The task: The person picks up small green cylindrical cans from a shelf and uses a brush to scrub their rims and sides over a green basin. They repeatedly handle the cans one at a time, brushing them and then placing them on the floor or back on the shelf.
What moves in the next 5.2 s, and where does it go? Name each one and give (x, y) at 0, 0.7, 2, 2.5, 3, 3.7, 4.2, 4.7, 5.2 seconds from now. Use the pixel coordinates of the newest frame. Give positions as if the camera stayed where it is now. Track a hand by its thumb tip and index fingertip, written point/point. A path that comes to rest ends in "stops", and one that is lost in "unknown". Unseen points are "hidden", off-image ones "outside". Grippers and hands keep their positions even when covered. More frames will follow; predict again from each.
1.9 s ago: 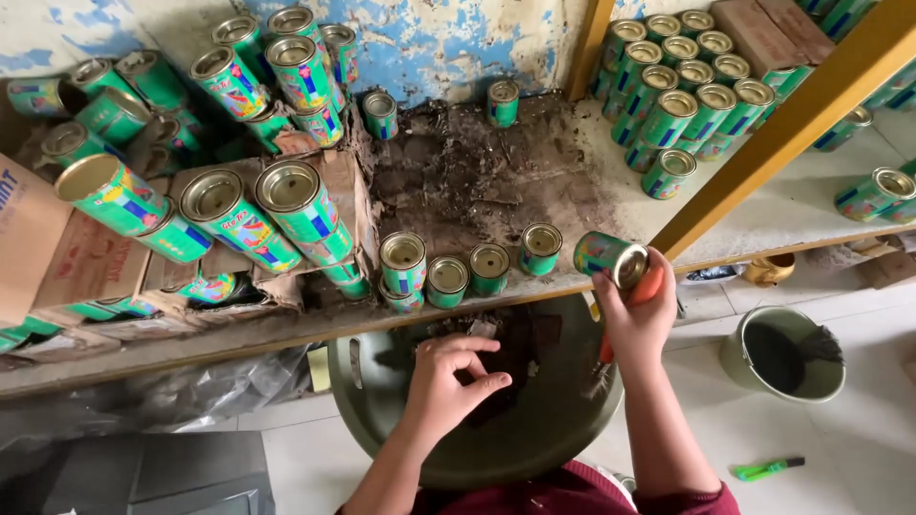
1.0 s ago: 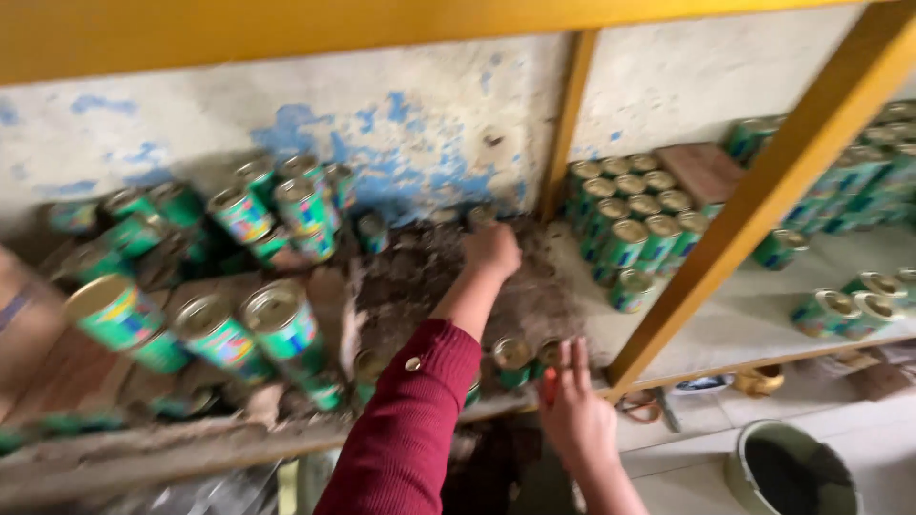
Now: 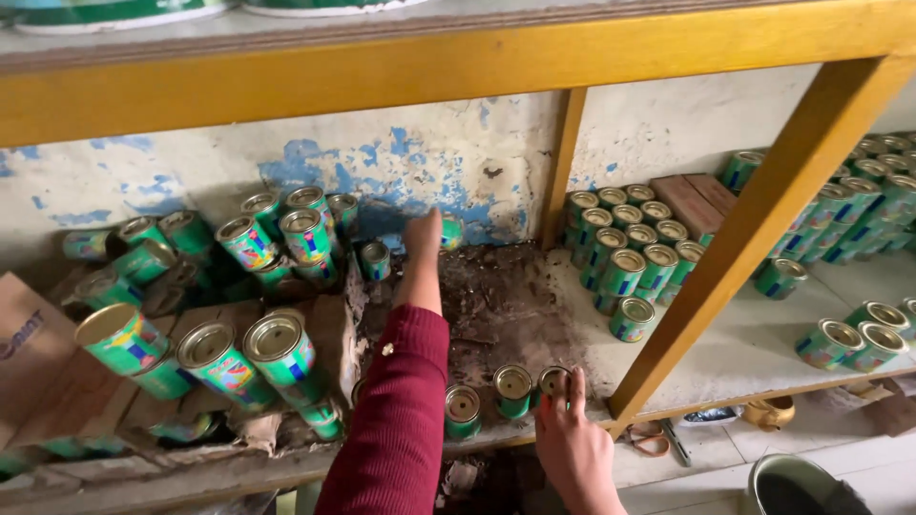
paintbrush with orange handle: hidden hidden hidden (568, 486) (582, 495) (494, 506) (483, 510) (454, 508) (466, 506)
small green can with gold lid: (445, 232) hidden hidden (461, 369) (462, 418) outside outside (429, 501) (413, 506)
small green can with gold lid: (375, 260) (361, 268) hidden (506, 347) (509, 369) stops
left hand: (436, 210)/(437, 229) (370, 275)/(381, 273) (407, 256)/(392, 263) (494, 355)/(490, 337) (497, 388)/(477, 336) (405, 485)/(426, 493) (409, 497)/(415, 484) (415, 489)/(426, 487) (402, 494)/(425, 513)
right hand: (533, 408)/(563, 374) (536, 404)/(561, 373) (541, 407)/(564, 375) (540, 413)/(562, 380) (601, 434)/(561, 426) (589, 511)/(552, 514) (521, 469)/(504, 490) outside outside

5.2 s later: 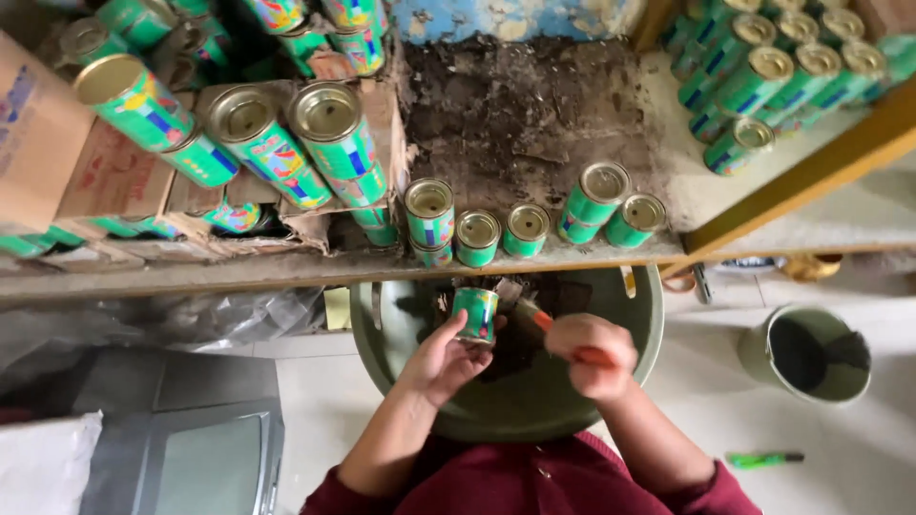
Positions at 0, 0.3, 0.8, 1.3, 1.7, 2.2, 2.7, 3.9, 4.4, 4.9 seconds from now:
paintbrush with orange handle: (547, 323) (536, 347) (544, 316) (545, 325) (547, 312) (572, 326) (589, 307) (584, 326) (607, 330) (608, 347)
small green can with gold lid: (474, 315) (472, 311) (459, 308) (438, 305) (461, 312) (491, 313) (502, 332) stops
left hand: (464, 304)/(483, 321) (478, 313)/(476, 307) (434, 297)/(474, 302) (427, 306)/(459, 298) (447, 303)/(473, 307) (505, 341)/(505, 325) (496, 347)/(497, 309) (497, 333)/(501, 309) (496, 331)/(498, 318) (512, 346)/(492, 307)
right hand: (570, 365)/(558, 353) (582, 385)/(555, 383) (527, 328)/(522, 313) (582, 355)/(550, 333) (620, 333)/(582, 357) (720, 340)/(637, 340) (703, 302)/(643, 318) (725, 330)/(654, 340) (757, 351)/(680, 348) (787, 427)/(686, 396)

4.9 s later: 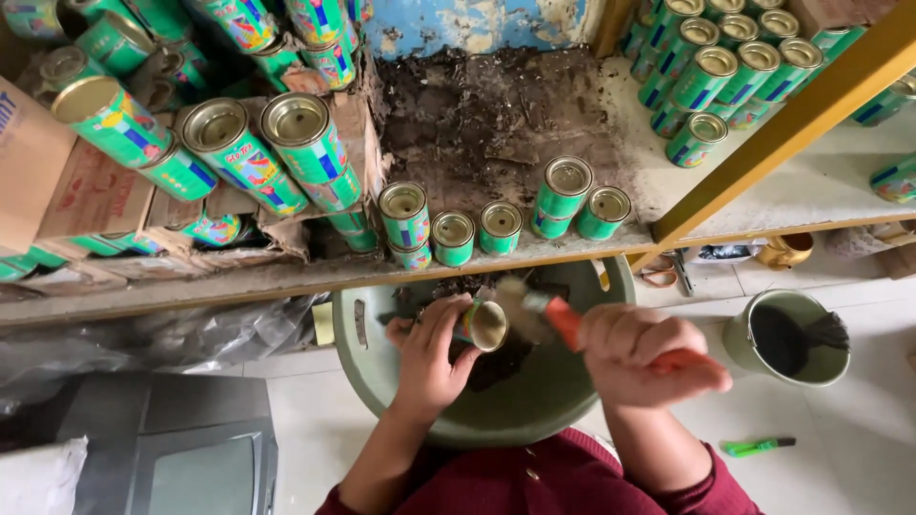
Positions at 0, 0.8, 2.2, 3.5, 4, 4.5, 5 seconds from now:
paintbrush with orange handle: (572, 328) (585, 348) (542, 322) (537, 312) (561, 314) (567, 315) (548, 323)
small green can with gold lid: (479, 323) (510, 207) stops
small green can with gold lid: (564, 186) (564, 186) (471, 333) (470, 324) (460, 327) (476, 340) (469, 339)
left hand: (490, 341)/(468, 303) (522, 228)/(521, 196) (454, 359)/(474, 300) (486, 352)/(466, 290) (468, 366)/(451, 293) (469, 356)/(468, 306) (453, 341)/(465, 301)
right hand: (732, 384)/(646, 369) (684, 347)/(632, 361) (655, 344)/(597, 350) (592, 297)/(577, 328) (617, 309)/(597, 337) (712, 323)/(643, 338) (663, 290)/(616, 315)

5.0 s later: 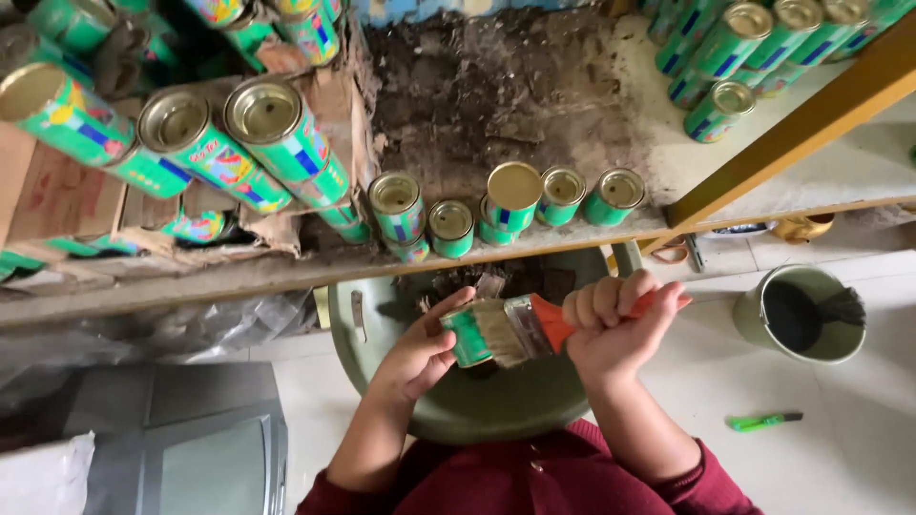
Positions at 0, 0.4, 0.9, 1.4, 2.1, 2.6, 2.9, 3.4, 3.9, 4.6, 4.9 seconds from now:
paintbrush with orange handle: (552, 323) (555, 310) (550, 332) (543, 313) (548, 322) (565, 313) (563, 315) (566, 327) (564, 322) (519, 328) (517, 324)
small green can with gold lid: (469, 333) (476, 333) (484, 317) (478, 323) (472, 317) (458, 320) (448, 323) (452, 321) (457, 323) (452, 312) (455, 309)
left hand: (452, 337)/(464, 292) (474, 325)/(490, 312) (464, 299)/(474, 320) (468, 310)/(487, 328) (467, 309)/(479, 306) (456, 314)/(446, 290) (449, 317)/(436, 294) (447, 317)/(444, 299) (453, 318)/(450, 300) (442, 309)/(443, 299) (441, 312)/(443, 300)
right hand: (680, 290)/(627, 315) (660, 327)/(605, 337) (685, 356)/(613, 360) (643, 340)/(590, 348) (647, 310)/(600, 337) (475, 343)/(487, 322) (466, 349)/(475, 335) (467, 348)/(478, 333) (473, 344)/(482, 329) (634, 357)/(568, 345) (646, 337)/(571, 338)

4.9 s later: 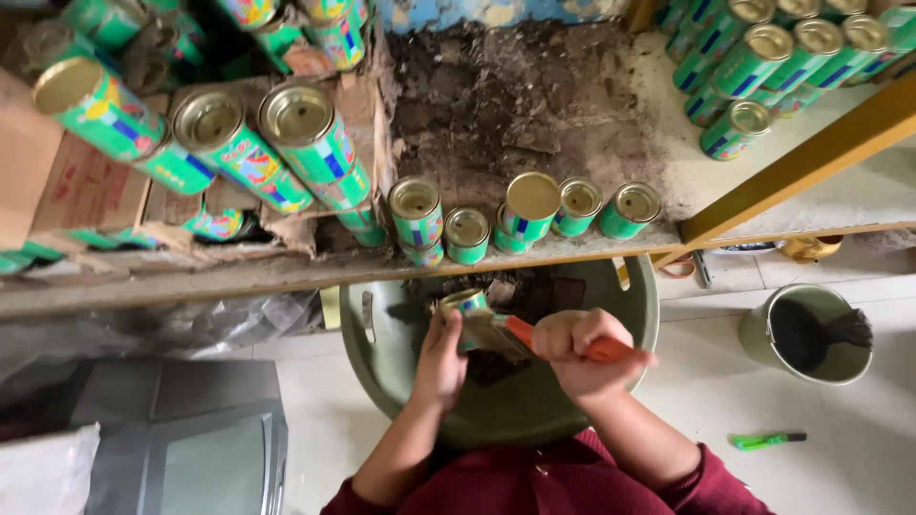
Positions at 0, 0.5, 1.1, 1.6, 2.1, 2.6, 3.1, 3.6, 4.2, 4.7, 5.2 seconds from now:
paintbrush with orange handle: (532, 336) (528, 298) (507, 399) (503, 317) (556, 329) (532, 347) (562, 329) (555, 346) (554, 328) (605, 325) (576, 341)
small green can with gold lid: (465, 318) (462, 327) (463, 336) (463, 345) (485, 333) (465, 328) (459, 320) (467, 319) (478, 330) (491, 341) (486, 325)
left hand: (452, 320)/(452, 308) (476, 324)/(464, 307) (474, 387)/(479, 346) (443, 342)/(464, 325) (471, 331)/(479, 309) (452, 327)/(478, 310) (428, 307)/(471, 307) (458, 320)/(476, 312) (484, 337)/(487, 303) (480, 352)/(491, 312) (476, 354)/(474, 292)
right hand: (663, 355)/(586, 352) (503, 320)/(511, 318) outside/(330, 484) (546, 370)/(521, 354) (712, 344)/(643, 342) (676, 380)/(607, 374) (668, 374)/(604, 369) (673, 386)/(616, 377) (683, 345)/(620, 351) (731, 312)/(681, 334) (680, 326)/(641, 349)

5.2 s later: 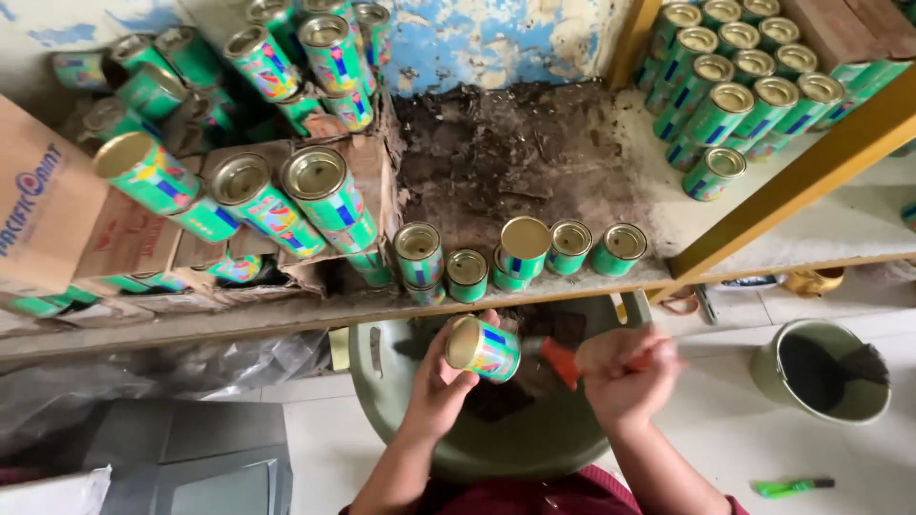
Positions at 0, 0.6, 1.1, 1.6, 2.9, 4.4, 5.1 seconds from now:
paintbrush with orange handle: (567, 362) (572, 357) (580, 350) (700, 234) (657, 228) stops
small green can with gold lid: (618, 249) (618, 249) (618, 249) (618, 249) (644, 303) (591, 412) (615, 435)
small green can with gold lid: (522, 248) (522, 248) (522, 248) (522, 248) (522, 248) (522, 248) (581, 313)
small green can with gold lid: (482, 349) (514, 357) (496, 366) (524, 390) (538, 330) (603, 350) (614, 356)
small green can with gold lid: (567, 248) (567, 248) (567, 248) (567, 248) (613, 277) (546, 361) (561, 403)
left hand: (473, 376)/(471, 319) (529, 386)/(503, 318) (516, 399)/(493, 335) (538, 429)/(530, 367) (557, 355)/(539, 299) (553, 353)/(535, 274) (580, 343)/(609, 281)
right hand: (662, 344)/(630, 368) (587, 333)/(579, 339) (592, 334)/(591, 321) (735, 252)/(728, 256) (591, 315)/(598, 240) (570, 391)/(599, 316) (605, 419)/(550, 364)

